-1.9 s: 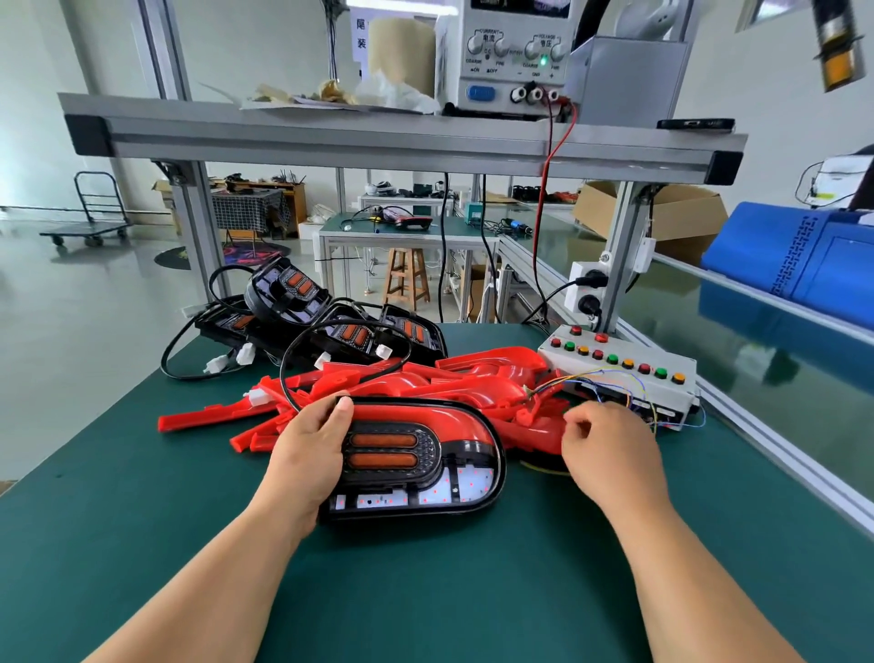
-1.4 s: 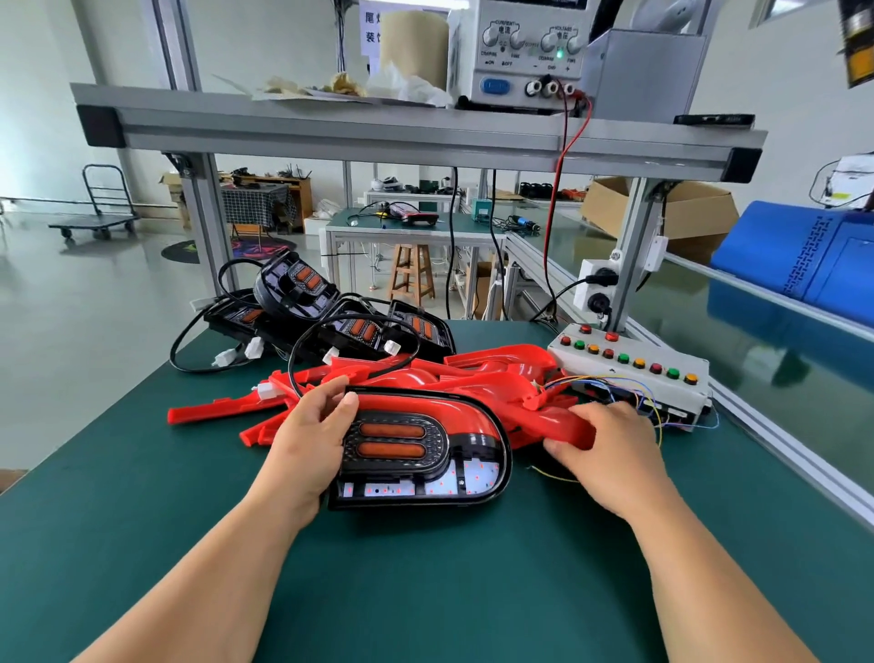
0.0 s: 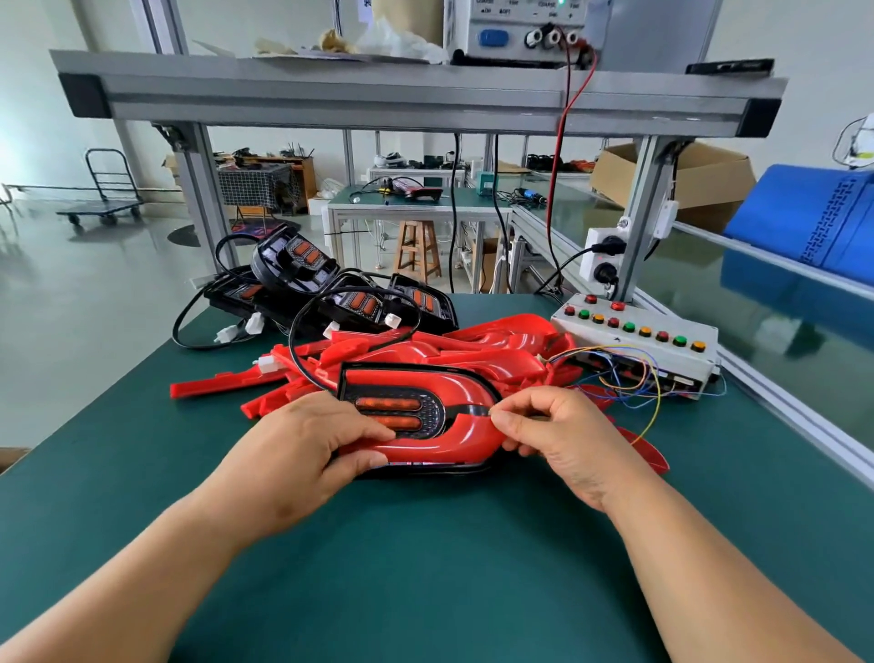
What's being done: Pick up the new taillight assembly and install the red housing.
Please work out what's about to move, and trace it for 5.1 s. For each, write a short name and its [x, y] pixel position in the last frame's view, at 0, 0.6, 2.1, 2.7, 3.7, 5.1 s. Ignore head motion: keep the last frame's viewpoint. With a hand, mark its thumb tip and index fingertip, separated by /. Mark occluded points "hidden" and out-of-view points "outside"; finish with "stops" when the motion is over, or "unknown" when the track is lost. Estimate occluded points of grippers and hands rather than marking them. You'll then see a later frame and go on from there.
black taillight assembly with amber strips: [417, 418] [415, 418] [419, 390] [420, 397] [424, 391] [426, 388]
red plastic housing piece: [434, 446] [431, 452] [431, 432] [429, 437] [433, 430] [431, 428]
left hand: [390, 455]/[396, 439] [382, 451]/[389, 443] [379, 443]/[383, 384] [371, 449]/[383, 390] [374, 434]/[384, 396] [355, 426]/[377, 393]
right hand: [486, 417]/[487, 419] [477, 417]/[493, 425] [494, 400]/[484, 372] [497, 398]/[478, 385] stops

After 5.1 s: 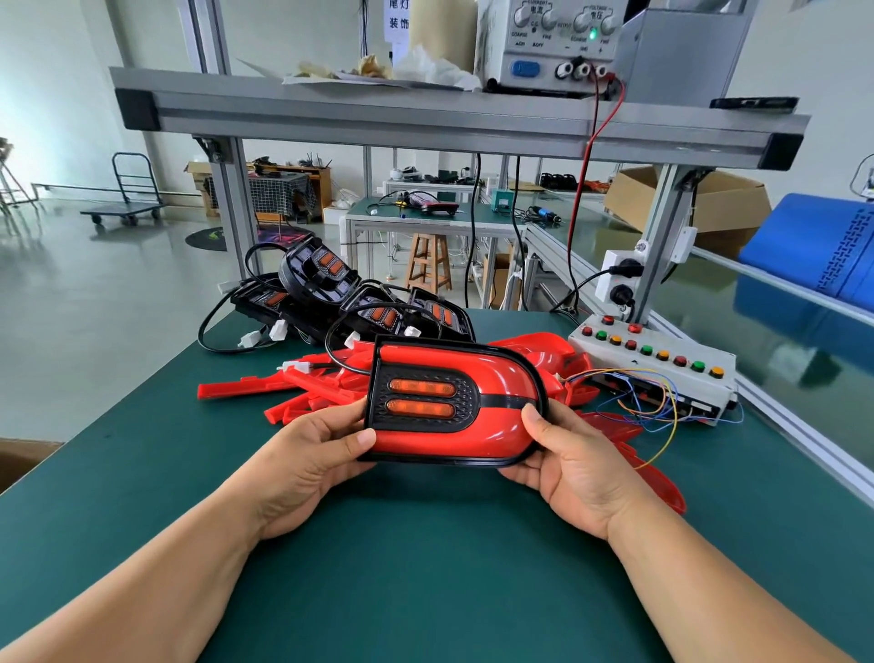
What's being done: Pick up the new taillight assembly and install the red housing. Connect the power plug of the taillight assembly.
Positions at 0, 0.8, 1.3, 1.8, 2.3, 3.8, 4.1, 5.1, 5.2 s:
black taillight assembly with amber strips: [452, 402] [449, 413] [447, 425] [445, 422] [440, 426] stops
red plastic housing piece: [455, 442] [453, 449] [448, 461] [447, 458] [440, 466] stops
white power plug on black cable: [296, 366] [296, 366] hidden hidden hidden [522, 279] [508, 223] [516, 315] [517, 322]
white test connector with colored wires: hidden [561, 377] [561, 377] [561, 377] [561, 377] hidden [572, 375] [547, 330] [546, 328]
left hand: [379, 436]/[401, 405] [389, 433]/[405, 412] [345, 309]/[346, 292] [367, 302]/[352, 309] [404, 203]/[401, 227] [532, 293]/[548, 277] [525, 246]/[510, 210] [511, 314]/[514, 313] [510, 309]/[501, 326]
right hand: [520, 413]/[499, 398] [512, 410]/[507, 405] [512, 417]/[510, 410] [512, 414]/[510, 410] [505, 425]/[509, 405] [544, 267]/[536, 301] [596, 366]/[584, 378] [564, 330]/[556, 336] [561, 331]/[554, 336]

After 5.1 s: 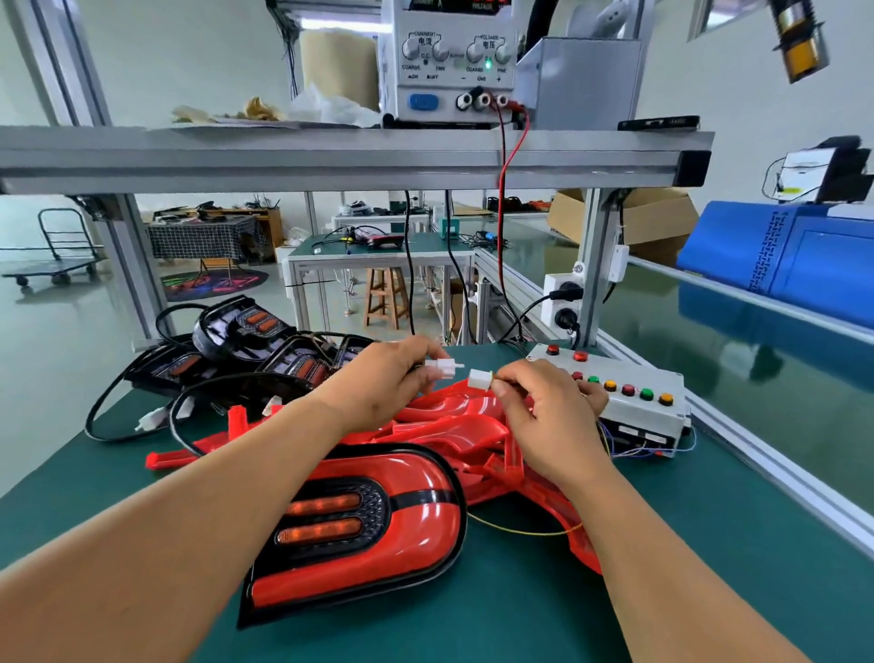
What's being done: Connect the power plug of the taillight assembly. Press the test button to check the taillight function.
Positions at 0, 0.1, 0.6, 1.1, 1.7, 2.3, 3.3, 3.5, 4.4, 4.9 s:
black taillight assembly with amber strips: [355, 528] [355, 528] [355, 528] [355, 528] [355, 528] [355, 524] [372, 516] [372, 517] [367, 507] [369, 508]
red plastic housing piece: [369, 565] [369, 565] [369, 565] [369, 565] [369, 565] [366, 564] [385, 560] [385, 560] [379, 549] [382, 550]
white power plug on black cable: [441, 368] [444, 375] [451, 380] [452, 385] [448, 389] [445, 407] stops
white test connector with colored wires: [479, 379] [478, 378] [470, 383] [465, 388] [458, 391] [463, 408] [452, 411] stops
left hand: [439, 365]/[444, 361] [438, 359]/[432, 377] [447, 357]/[431, 390] [455, 363]/[435, 389] [451, 366]/[433, 392] [285, 433]/[267, 476] [291, 435]/[312, 445] [291, 432]/[313, 446] [279, 427]/[305, 435] [278, 425]/[304, 431]
right hand: [498, 377]/[491, 383] [495, 378]/[489, 384] [487, 380]/[484, 390] [479, 381]/[478, 398] [476, 387]/[474, 407] [489, 400]/[481, 409] [501, 384]/[520, 371] [500, 385]/[520, 369] [503, 387]/[522, 376] [498, 388]/[515, 373]

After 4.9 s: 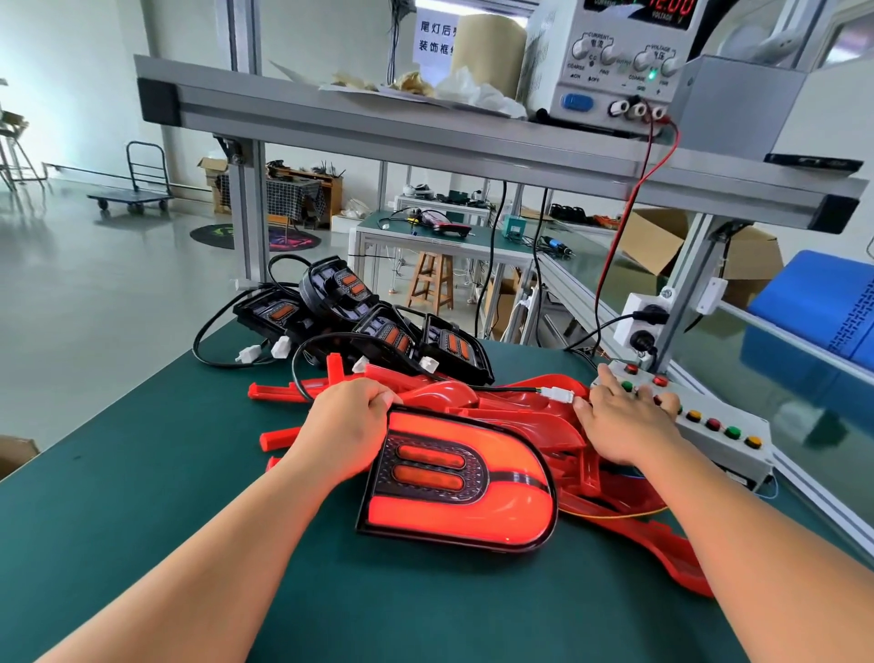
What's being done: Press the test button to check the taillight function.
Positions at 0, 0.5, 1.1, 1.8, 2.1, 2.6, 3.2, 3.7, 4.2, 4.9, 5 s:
right hand: [577, 395]/[592, 384] [576, 393]/[590, 384] [624, 405]/[656, 391] [614, 416]/[638, 399] [607, 416]/[635, 399] [599, 411]/[620, 409] [599, 412]/[624, 399] [581, 393]/[608, 377] stops

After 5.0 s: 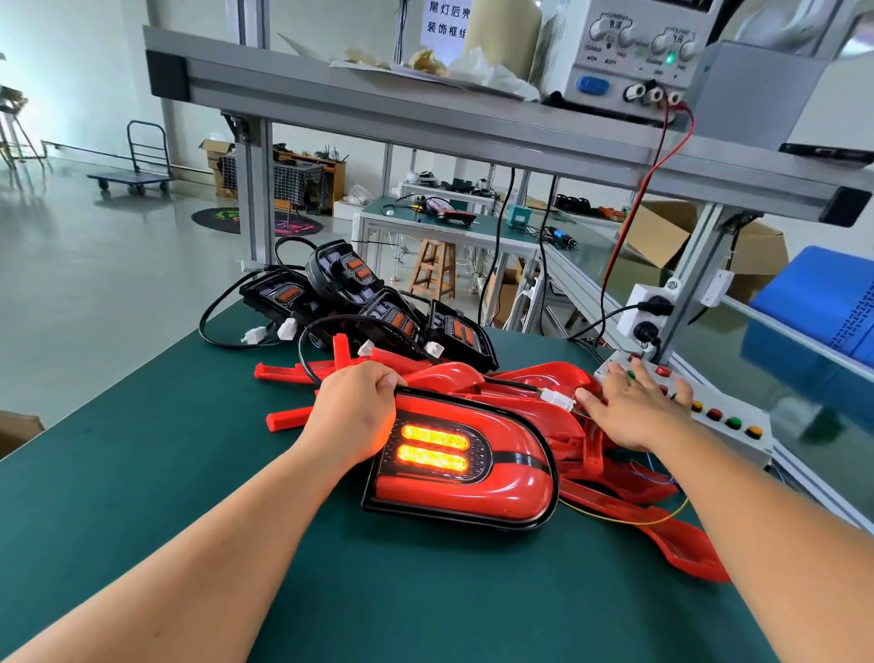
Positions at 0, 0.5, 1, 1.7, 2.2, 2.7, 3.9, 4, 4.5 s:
white power plug on black cable: [550, 396] [550, 396] [550, 396] [550, 396] [550, 396] [550, 396] [550, 372] stops
white test connector with colored wires: [567, 402] [567, 402] [567, 402] [567, 402] [567, 402] [569, 395] [576, 382] stops
left hand: [382, 365]/[400, 378] [382, 367]/[403, 381] [379, 366]/[402, 377] [381, 365]/[403, 376] [377, 352]/[390, 360] [523, 360]/[525, 338] [564, 382]/[544, 376] [565, 382]/[543, 378] [563, 381]/[532, 373]
right hand: [579, 386]/[608, 364] [585, 398]/[627, 389] [582, 397]/[631, 381] [580, 398]/[632, 382] [585, 387]/[584, 405] [571, 392]/[576, 399] [577, 388]/[565, 377] stops

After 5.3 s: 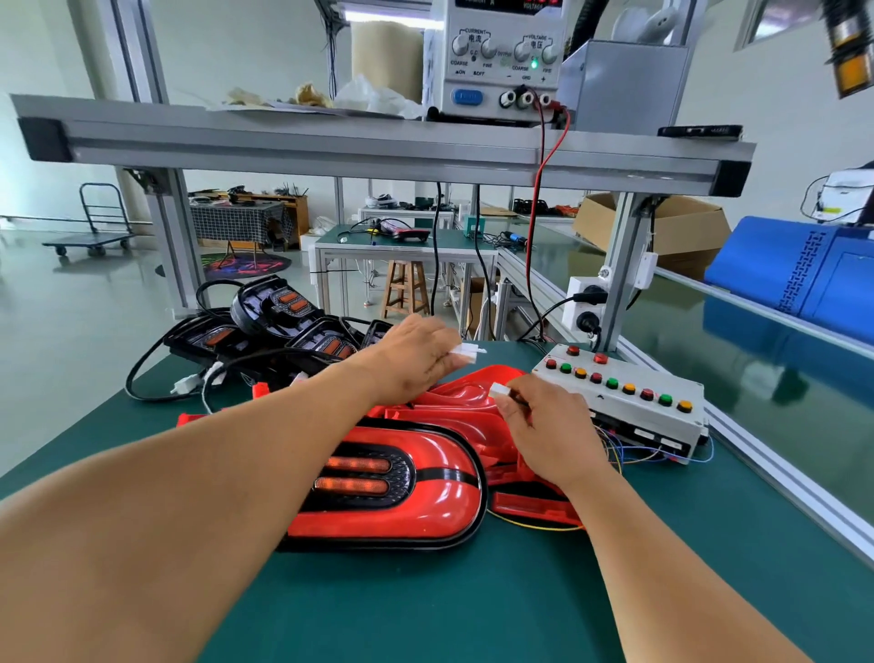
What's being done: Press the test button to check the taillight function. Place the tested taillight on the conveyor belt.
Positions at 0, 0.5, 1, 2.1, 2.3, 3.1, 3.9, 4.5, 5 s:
black taillight assembly with amber strips: [386, 485] [386, 485] [390, 484] [319, 362] [310, 354] [373, 325] [789, 411] outside [810, 319]
red plastic housing piece: [395, 522] [395, 522] [390, 520] [289, 364] [267, 374] [330, 359] [750, 400] [870, 326] [798, 315]
white test connector with colored wires: [500, 391] [477, 402] hidden [468, 417] hidden hidden hidden hidden hidden
left hand: [467, 357]/[446, 357] [249, 343]/[256, 339] [243, 331]/[258, 326] [329, 375]/[320, 351] [278, 346]/[298, 337] [327, 323]/[366, 323] [786, 346]/[783, 388] [847, 286]/[873, 329] [783, 257]/[776, 305]
right hand: [495, 390]/[504, 402] [471, 396]/[470, 406] [331, 436]/[359, 390] [308, 291]/[386, 303] [394, 289]/[401, 297] [411, 345]/[381, 342] outside/[818, 370] outside [867, 334]/[810, 317]

